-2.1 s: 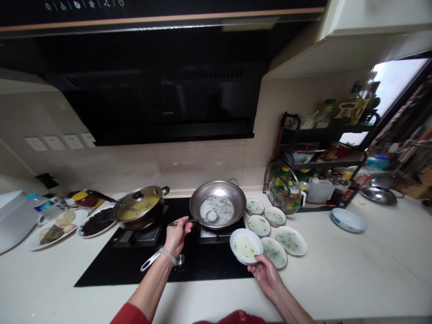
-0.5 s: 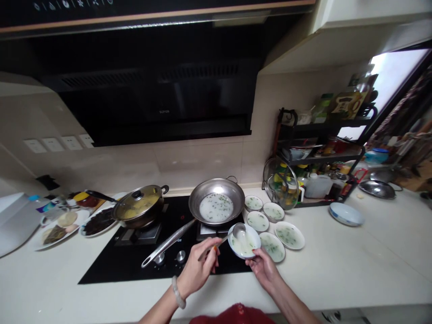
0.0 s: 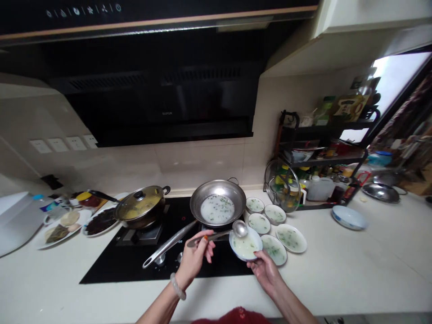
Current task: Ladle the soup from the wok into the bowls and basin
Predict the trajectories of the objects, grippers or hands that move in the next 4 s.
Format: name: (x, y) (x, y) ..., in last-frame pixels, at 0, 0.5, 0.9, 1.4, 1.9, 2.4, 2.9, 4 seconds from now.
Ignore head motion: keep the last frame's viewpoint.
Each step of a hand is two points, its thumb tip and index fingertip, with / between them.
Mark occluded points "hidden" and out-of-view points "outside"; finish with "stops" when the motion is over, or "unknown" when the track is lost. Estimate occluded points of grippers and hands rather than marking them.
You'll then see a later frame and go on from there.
metal soup ladle: (223, 233) (198, 213) (203, 215) (202, 215) (199, 218) (199, 218) (199, 217) (221, 237)
left hand: (208, 236)/(214, 233) (193, 215)/(194, 212) (199, 216)/(200, 212) (193, 215)/(194, 212) (188, 217)/(190, 214) (186, 218)/(188, 215) (185, 218)/(188, 214) (212, 241)/(217, 235)

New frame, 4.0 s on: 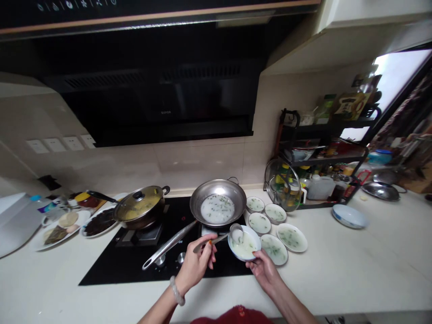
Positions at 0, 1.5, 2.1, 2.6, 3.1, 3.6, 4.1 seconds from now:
metal soup ladle: (222, 238) (203, 216) (200, 217) (200, 217) (199, 217) (202, 217) (221, 234)
left hand: (213, 242)/(217, 236) (195, 215)/(196, 213) (189, 216)/(190, 213) (188, 217)/(189, 214) (185, 218)/(187, 214) (189, 219)/(192, 215) (210, 234)/(214, 231)

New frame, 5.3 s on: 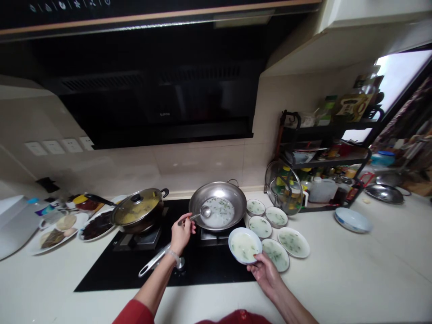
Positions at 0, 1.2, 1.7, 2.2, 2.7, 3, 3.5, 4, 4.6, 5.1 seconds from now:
metal soup ladle: (197, 215) (197, 218) (199, 218) (213, 231) (222, 244) (219, 244) (219, 250) (223, 253) (224, 229) (214, 219)
pale blue-white soup bowl: (245, 246) (245, 247) (245, 247) (244, 247) (244, 249) (243, 251) (241, 255) (241, 257) stops
left hand: (192, 217)/(193, 214) (188, 219)/(189, 215) (186, 221)/(188, 216) (197, 230)/(201, 227) (212, 255)/(220, 246) (208, 249)/(214, 243) (209, 255)/(215, 250) (216, 262)/(223, 255) (221, 246)/(231, 235) (214, 233)/(220, 226)
right hand: (253, 254)/(256, 252) (253, 255)/(257, 254) (253, 256)/(256, 254) (252, 256)/(255, 253) (252, 257)/(254, 254) (248, 262)/(251, 254) (247, 266)/(249, 258) (246, 266)/(249, 266) (242, 251)/(239, 242) (221, 240)/(211, 225)

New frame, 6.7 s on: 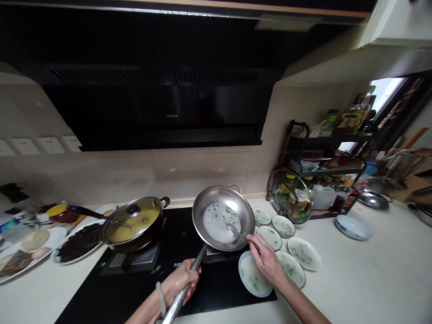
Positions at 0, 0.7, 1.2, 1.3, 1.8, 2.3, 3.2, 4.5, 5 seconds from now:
metal soup ladle: (239, 233) (245, 215) (225, 218) (227, 230) (234, 225) (233, 229) (261, 232) (271, 240) (293, 269)
left hand: (201, 279)/(200, 271) (201, 277)/(200, 270) (201, 279)/(200, 272) (201, 280)/(200, 272) (202, 280)/(201, 272) (200, 281)/(200, 272) (201, 286)/(203, 275) stops
right hand: (252, 244)/(244, 239) (255, 225)/(246, 220) (240, 229)/(229, 227) (245, 235)/(234, 234) (246, 227)/(236, 224) (246, 232)/(237, 233) (272, 236)/(266, 232) (293, 238)/(291, 238) (323, 269)/(318, 267)

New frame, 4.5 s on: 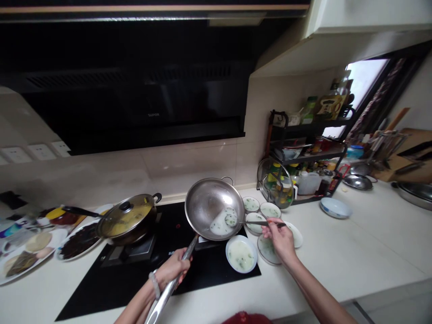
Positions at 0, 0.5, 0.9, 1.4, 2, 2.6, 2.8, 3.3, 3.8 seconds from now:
metal soup ladle: (251, 222) (268, 245) (264, 256) (257, 229) (247, 224) (246, 224) (246, 225) (248, 226) (260, 236)
right hand: (270, 219)/(270, 219) (292, 242)/(290, 242) (285, 272)/(276, 264) (277, 232)/(274, 230) (261, 221)/(260, 222) (261, 221)/(261, 221) (261, 221)/(261, 222) (264, 224)/(264, 224) (282, 234)/(281, 233)

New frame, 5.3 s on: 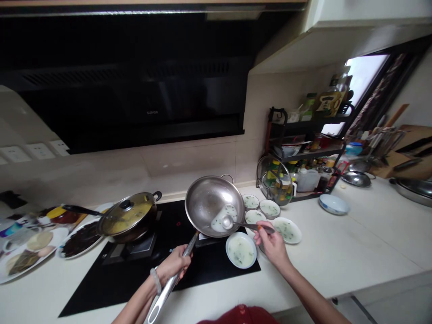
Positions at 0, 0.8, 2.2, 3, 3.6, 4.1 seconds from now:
metal soup ladle: (246, 225) (245, 221) (248, 224) (264, 249) (256, 226) (243, 224)
right hand: (260, 226)/(257, 224) (258, 220)/(256, 219) (264, 220)/(264, 221) (283, 260)/(277, 252) (275, 229)/(272, 226) (255, 223)/(253, 222)

